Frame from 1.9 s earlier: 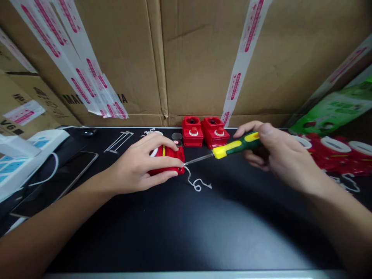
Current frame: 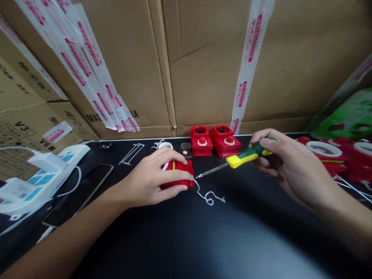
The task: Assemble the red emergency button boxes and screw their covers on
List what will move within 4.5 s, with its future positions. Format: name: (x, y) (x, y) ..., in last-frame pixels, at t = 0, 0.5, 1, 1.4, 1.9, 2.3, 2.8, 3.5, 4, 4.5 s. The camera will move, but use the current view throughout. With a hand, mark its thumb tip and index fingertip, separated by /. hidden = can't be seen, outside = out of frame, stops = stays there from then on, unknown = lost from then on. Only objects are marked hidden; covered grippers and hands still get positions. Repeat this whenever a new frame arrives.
red button box with white ring: (177, 174) (180, 187) (176, 185) (176, 186) (163, 184) stops
green and yellow screwdriver: (241, 158) (241, 162) (230, 162) (227, 163) (234, 155) (240, 149) (244, 147) (248, 148) (244, 152) (248, 155)
small silver screw: (198, 177) (202, 183) (192, 177) (185, 176) hidden hidden hidden hidden hidden hidden
left hand: (182, 184)/(192, 180) (189, 198)/(191, 190) (187, 182)/(185, 178) (184, 176)/(184, 178) (154, 137)/(154, 138) (159, 140)/(160, 141) (152, 141)/(156, 141) (140, 139)/(150, 141) unknown
right hand: (255, 138)/(254, 144) (251, 140)/(250, 148) (243, 142)/(243, 152) (241, 143)/(241, 156) unknown

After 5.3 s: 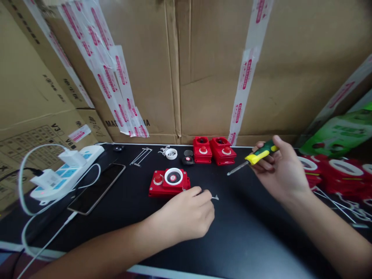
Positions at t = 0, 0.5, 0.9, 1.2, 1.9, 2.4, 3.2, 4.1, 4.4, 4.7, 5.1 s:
red button box with white ring: (169, 182) (169, 182) (169, 182) (169, 182) (170, 183) (174, 184) (175, 187) (176, 192) (176, 193) stops
green and yellow screwdriver: (256, 157) (265, 153) (262, 153) (260, 155) (237, 161) (221, 165) (215, 165) (219, 170) (219, 170) (218, 172) (217, 173)
short white cord: (213, 198) (166, 144) (162, 139) (163, 147) stops
left hand: (209, 210)/(210, 210) (165, 138)/(169, 138) (162, 131)/(160, 131) (166, 137)/(165, 132) (167, 184)/(174, 164) (171, 197)/(179, 174) (170, 206)/(180, 177) (173, 211)/(184, 182) (173, 213)/(183, 183) stops
right hand: (270, 134)/(261, 146) (282, 132)/(275, 144) (279, 135)/(271, 144) (276, 134)/(268, 144) unknown

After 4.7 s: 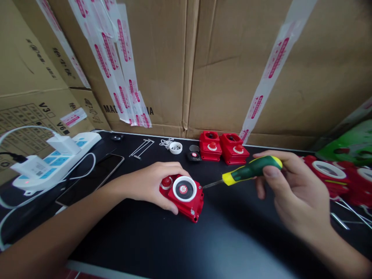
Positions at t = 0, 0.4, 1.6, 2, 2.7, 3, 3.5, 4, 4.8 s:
red button box with white ring: (183, 195) (182, 196) (186, 195) (186, 194) (183, 195) (183, 195) (183, 196) (196, 194) (199, 191)
green and yellow screwdriver: (238, 175) (236, 176) (218, 163) (214, 164) (212, 164) (213, 166) (213, 165) (228, 157) (231, 156)
small silver screw: (200, 188) (200, 188) (201, 188) (200, 189) (201, 190) (201, 190) (202, 192) (216, 188) (220, 186)
left hand: (179, 218)/(193, 185) (178, 219)/(191, 186) (180, 221)/(192, 186) (180, 221)/(191, 186) (181, 221)/(194, 187) (180, 222)/(193, 187) (179, 225)/(194, 188) (200, 221)/(200, 184) (204, 216)/(207, 180)
right hand: (262, 164)/(255, 158) (260, 167)/(254, 159) (218, 149)/(220, 140) (212, 157)/(213, 141) (211, 165)/(206, 148) (202, 179)/(210, 157) (207, 174)/(205, 159) (222, 141)/(223, 136) (240, 136)/(223, 128)

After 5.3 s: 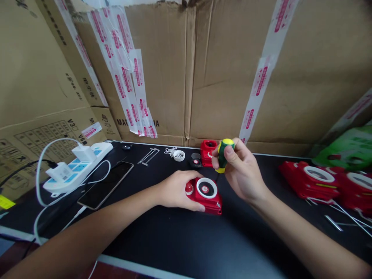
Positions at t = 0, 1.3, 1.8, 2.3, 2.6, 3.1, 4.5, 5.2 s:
green and yellow screwdriver: (223, 160) (224, 160) (223, 159) (224, 160) (224, 160) (226, 159) (229, 160) (231, 159)
right hand: (224, 145)/(228, 152) (228, 146)/(224, 146) (236, 140)/(217, 146) (240, 139)/(220, 153) (236, 144)/(221, 150) (238, 139)/(221, 153) (246, 138)/(225, 150) (246, 136)/(224, 149)

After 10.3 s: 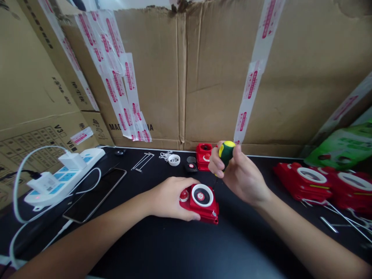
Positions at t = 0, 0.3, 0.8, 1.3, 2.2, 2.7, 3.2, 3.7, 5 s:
red button box with white ring: (199, 202) (200, 203) (199, 203) (199, 203) (199, 202) (198, 202) (199, 204) (193, 207) (193, 207)
green and yellow screwdriver: (224, 159) (224, 159) (223, 158) (224, 158) (222, 159) (223, 158) (224, 158) (231, 141) (267, 156)
small silver screw: (213, 191) (213, 190) (213, 190) (213, 190) (213, 189) (214, 189) (216, 190) (209, 178) hidden
left hand: (200, 223)/(205, 189) (200, 223)/(205, 189) (200, 223)/(205, 190) (200, 223)/(204, 190) (200, 224)/(204, 190) (200, 223)/(205, 190) (199, 223)/(206, 192) (201, 199)/(203, 183) (171, 156)/(172, 157)
right hand: (234, 141)/(222, 155) (236, 142)/(222, 153) (232, 142)/(220, 155) (235, 140)/(217, 155) (235, 141)/(222, 155) (235, 140)/(218, 153) (237, 137)/(218, 149) (257, 110)/(230, 125) (288, 136)/(269, 144)

